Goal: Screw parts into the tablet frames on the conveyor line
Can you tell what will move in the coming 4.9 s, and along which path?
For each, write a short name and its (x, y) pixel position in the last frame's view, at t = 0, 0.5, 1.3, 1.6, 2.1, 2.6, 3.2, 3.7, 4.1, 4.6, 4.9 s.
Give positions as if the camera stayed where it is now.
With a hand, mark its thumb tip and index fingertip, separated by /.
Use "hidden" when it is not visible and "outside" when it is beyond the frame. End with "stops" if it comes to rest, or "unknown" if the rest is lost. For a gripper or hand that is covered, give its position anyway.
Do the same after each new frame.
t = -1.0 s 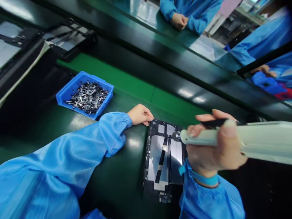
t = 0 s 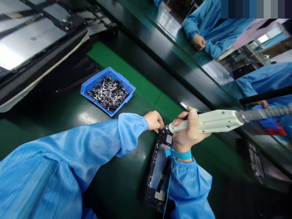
white electric screwdriver: (208, 122) hidden outside outside (288, 216) (256, 199) stops
black tablet frame with silver panels: (160, 169) (199, 206) (229, 109) (214, 102) stops
round perforated screw tray: (195, 175) (195, 175) (195, 175) (201, 182) (171, 170) (171, 173) (175, 175) (194, 184) stops
left hand: (162, 128)/(163, 129) (159, 162)/(152, 156) (187, 118)/(188, 111) (194, 199)/(214, 173) (159, 182)/(185, 163) (157, 182)/(180, 163) (156, 180)/(179, 162) (202, 203)/(199, 201) (204, 174)/(204, 169) (203, 171)/(202, 170) (199, 172)/(201, 167)
right hand: (191, 111)/(185, 113) outside outside outside (263, 198)/(251, 182) (215, 182)/(210, 185) (206, 174)/(204, 176) (211, 182)/(208, 182) (205, 175)/(204, 175) (208, 177)/(205, 177) (207, 179)/(205, 179)

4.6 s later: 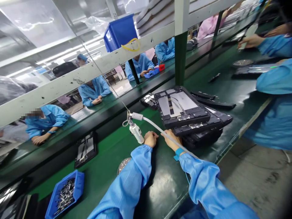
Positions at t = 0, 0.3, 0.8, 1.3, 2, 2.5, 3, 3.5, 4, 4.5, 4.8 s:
round perforated screw tray: (124, 166) (124, 166) (124, 166) (124, 166) (123, 185) (123, 183) (123, 182) (124, 184) (123, 184) (126, 183) (128, 183)
left hand: (157, 136)/(157, 137) (157, 140)/(156, 136) (158, 139)/(159, 140) (122, 170)/(124, 170) (116, 169)/(120, 158) (117, 168)/(126, 160) (118, 170)/(127, 160) (116, 170)/(127, 161) (114, 171)/(126, 161) (108, 172)/(122, 162) (110, 173)/(123, 162)
right hand: (161, 134)/(164, 135) (162, 136)/(164, 137) (165, 162)/(166, 165) (137, 170)/(134, 173) (135, 194)/(126, 167) (136, 204)/(125, 179) (138, 211)/(126, 185) (141, 208)/(127, 184) (140, 207)/(125, 186) (137, 196)/(126, 171) (139, 197)/(128, 167)

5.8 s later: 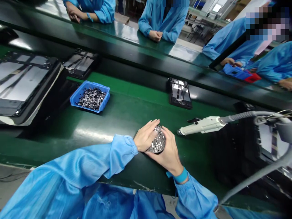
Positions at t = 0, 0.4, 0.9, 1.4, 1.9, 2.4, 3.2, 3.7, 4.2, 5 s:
white electric screwdriver: (203, 126) (203, 126) (203, 126) (203, 126) (203, 126) (203, 126) (203, 126) (203, 126) (203, 126) (237, 156)
black tablet frame with silver panels: (180, 93) (180, 93) (180, 93) (180, 93) (180, 93) (180, 93) (180, 93) (163, 90) (152, 88) (159, 134)
round perforated screw tray: (156, 139) (154, 145) (152, 146) (175, 155) (180, 153) (174, 153) (174, 153) (172, 151) (188, 148) (188, 148)
left hand: (157, 136)/(160, 124) (157, 131)/(166, 125) (152, 113)/(157, 119) (142, 142)/(136, 145) (182, 143)/(184, 145) (163, 125)/(161, 127) outside unknown
right hand: (146, 152)/(161, 132) (144, 155)/(162, 138) (146, 159)/(161, 137) (167, 161)/(184, 147) (182, 163)/(201, 152) (196, 159)/(191, 159) unknown

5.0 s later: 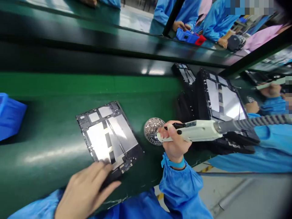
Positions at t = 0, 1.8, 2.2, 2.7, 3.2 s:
white electric screwdriver: (192, 131) hidden (128, 186) (122, 188) (112, 201)
black tablet frame with silver panels: (109, 139) (111, 138) (114, 137) stops
left hand: (112, 179)/(110, 168) (113, 175)/(118, 166) (113, 177)/(120, 167) (123, 182)/(118, 170) (120, 173)/(120, 172)

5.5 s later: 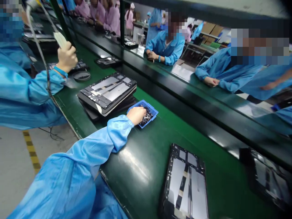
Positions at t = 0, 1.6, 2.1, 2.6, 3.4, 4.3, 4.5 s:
black tablet frame with silver panels: (186, 184) (186, 184) (186, 184) (190, 186) (193, 196) (193, 199) (191, 200)
small metal bracket: hidden (176, 142) (178, 144) (180, 143) (185, 152) (184, 152) (182, 153)
left hand: (146, 116)/(145, 118) (179, 140)/(177, 137) (178, 143)/(176, 144) (180, 145)/(177, 144) (186, 154)/(179, 151) (183, 153)/(178, 151) (179, 153)/(179, 152)

